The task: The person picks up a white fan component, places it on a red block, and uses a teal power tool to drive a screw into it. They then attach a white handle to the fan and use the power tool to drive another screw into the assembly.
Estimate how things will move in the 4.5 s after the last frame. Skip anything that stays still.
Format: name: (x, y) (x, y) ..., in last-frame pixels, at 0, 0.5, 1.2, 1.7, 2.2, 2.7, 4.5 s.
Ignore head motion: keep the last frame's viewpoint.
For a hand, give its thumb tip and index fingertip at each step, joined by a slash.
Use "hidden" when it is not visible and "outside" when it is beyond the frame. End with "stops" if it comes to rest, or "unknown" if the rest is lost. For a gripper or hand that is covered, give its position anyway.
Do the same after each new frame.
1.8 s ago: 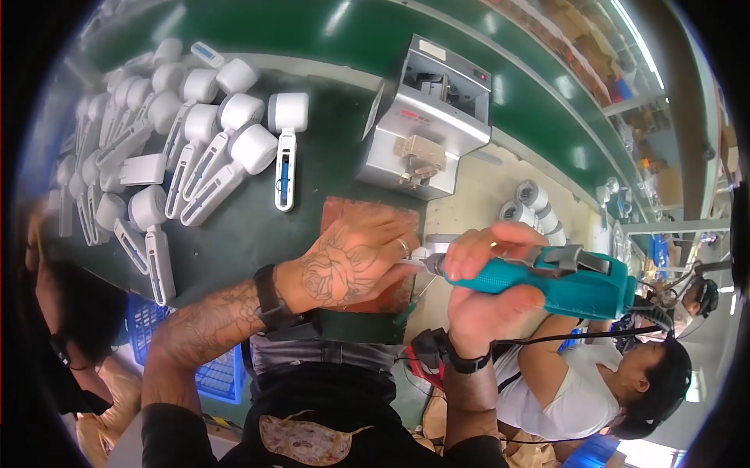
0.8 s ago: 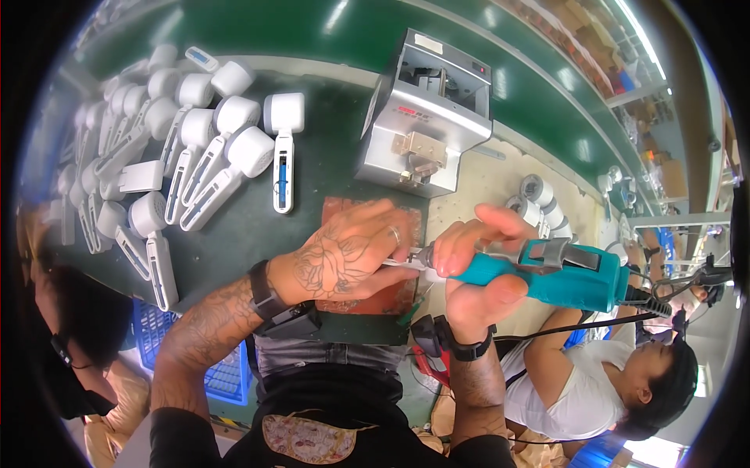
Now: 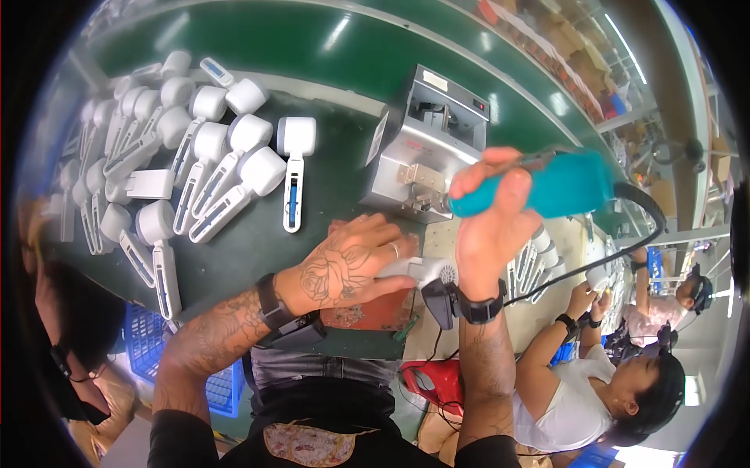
teal electric screwdriver: (537, 187) (516, 202) (509, 250) (516, 235) (509, 177) (528, 275) (533, 365)
left hand: (406, 282)/(407, 249) (395, 281)/(409, 247) (393, 281)/(403, 253) (395, 274)/(402, 251) (396, 276)/(411, 248) (397, 273)/(412, 243) (137, 118)/(137, 80)
right hand: (519, 170)/(489, 159) (496, 197)/(468, 183) (476, 249)/(458, 232) (485, 226)/(466, 205) (479, 162)/(458, 156) (516, 282)/(482, 238) (519, 383)/(489, 340)

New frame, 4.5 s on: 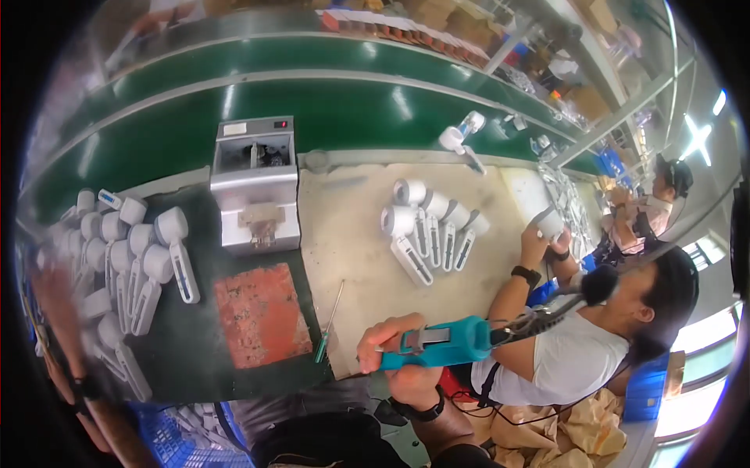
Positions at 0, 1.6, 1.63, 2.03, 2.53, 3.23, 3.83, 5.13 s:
teal electric screwdriver: (434, 345) (403, 314) (398, 313) (351, 284) (348, 284) (337, 209) (299, 186) (302, 173)
white handheld fan: hidden (317, 304) (317, 305) (310, 309) (310, 313) (306, 290) (295, 291) (297, 289)
left hand: (79, 250)/(71, 223) (310, 322)/(306, 299) (311, 321)/(306, 298) (308, 324)/(304, 299) (308, 325)/(292, 309) (297, 300)/(290, 277) (296, 309)/(283, 281) (288, 302)/(282, 282)
right hand: (408, 370)/(377, 334) (396, 329)/(362, 283) (397, 329)/(359, 280) (348, 305)/(322, 257) (333, 304)/(317, 255) (331, 203)/(308, 195) (266, 189)/(269, 193) (268, 173)/(269, 172)

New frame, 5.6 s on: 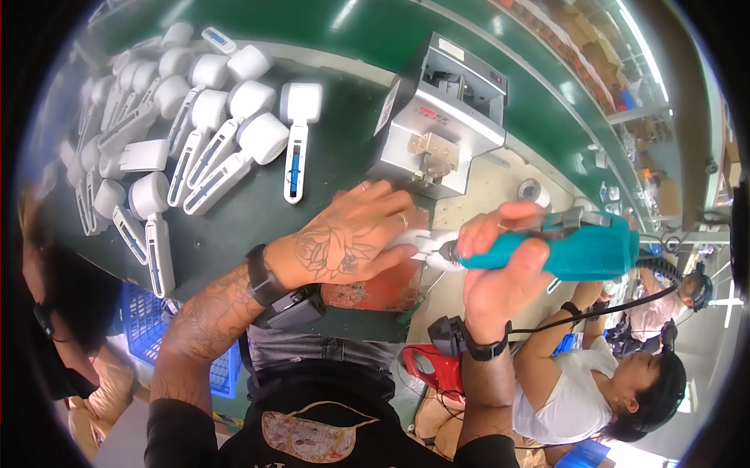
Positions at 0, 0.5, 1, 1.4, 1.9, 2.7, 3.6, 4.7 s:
teal electric screwdriver: (548, 248) (542, 261) (534, 258) (535, 243) (540, 366) (543, 378) (536, 386) (536, 367)
white handheld fan: (422, 246) (421, 240) (420, 241) (418, 240) (388, 264) hidden hidden hidden
white handheld fan: (532, 214) (532, 214) (532, 214) (532, 214) (532, 214) (532, 214) (525, 205) (522, 198)
left hand: (403, 250)/(419, 223) (399, 247)/(417, 222) (401, 247)/(413, 223) (400, 245)/(407, 227) (359, 286)/(360, 249) (375, 166)/(376, 138) (530, 231)/(514, 204) (525, 214)/(505, 193)
right hand: (544, 250)/(503, 202) (532, 264)/(496, 214) (522, 262)/(481, 214) (510, 235)/(474, 219) (571, 389)/(542, 339) (526, 404)/(501, 345) (509, 409)/(503, 354) (516, 388)/(502, 335)

